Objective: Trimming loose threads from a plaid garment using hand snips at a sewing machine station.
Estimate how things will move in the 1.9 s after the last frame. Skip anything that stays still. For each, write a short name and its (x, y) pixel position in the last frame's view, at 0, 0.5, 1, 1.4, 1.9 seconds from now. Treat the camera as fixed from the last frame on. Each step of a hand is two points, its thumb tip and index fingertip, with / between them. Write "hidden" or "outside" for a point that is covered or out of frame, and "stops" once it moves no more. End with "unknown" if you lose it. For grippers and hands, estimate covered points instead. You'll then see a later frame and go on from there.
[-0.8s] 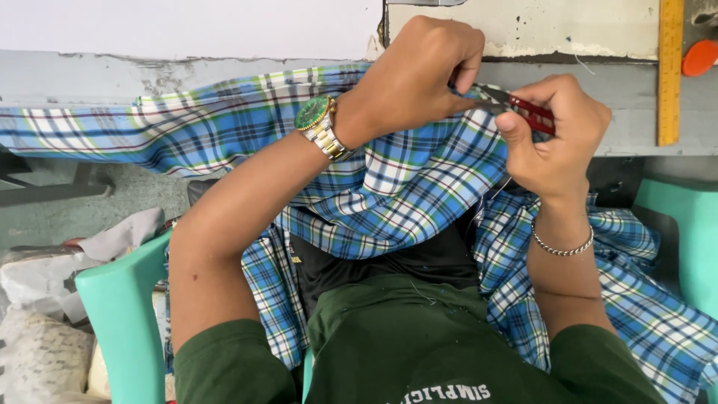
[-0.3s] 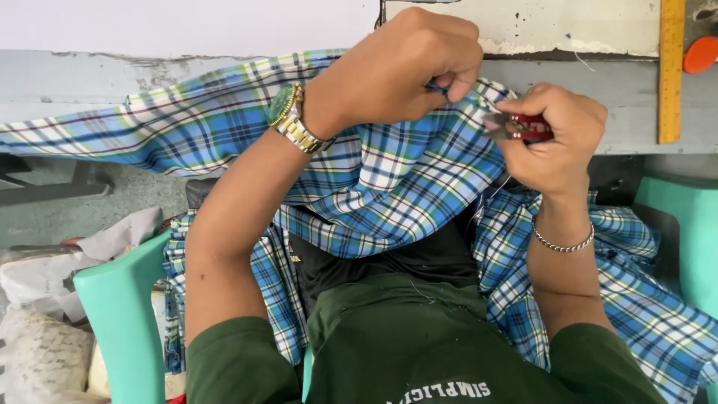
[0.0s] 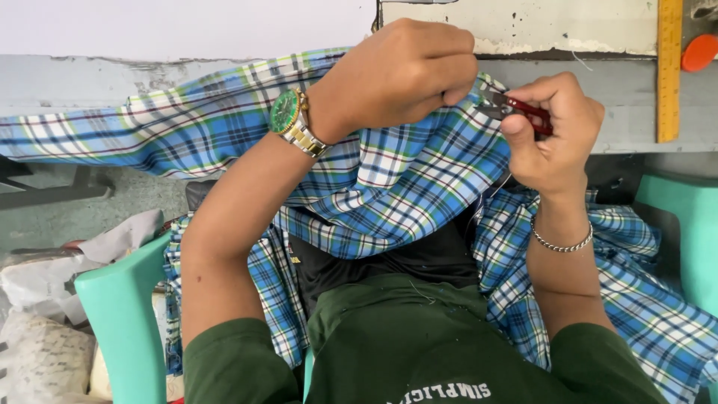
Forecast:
left hand: (452, 60)/(445, 92) (472, 70)/(451, 92) (474, 72)/(450, 94) stops

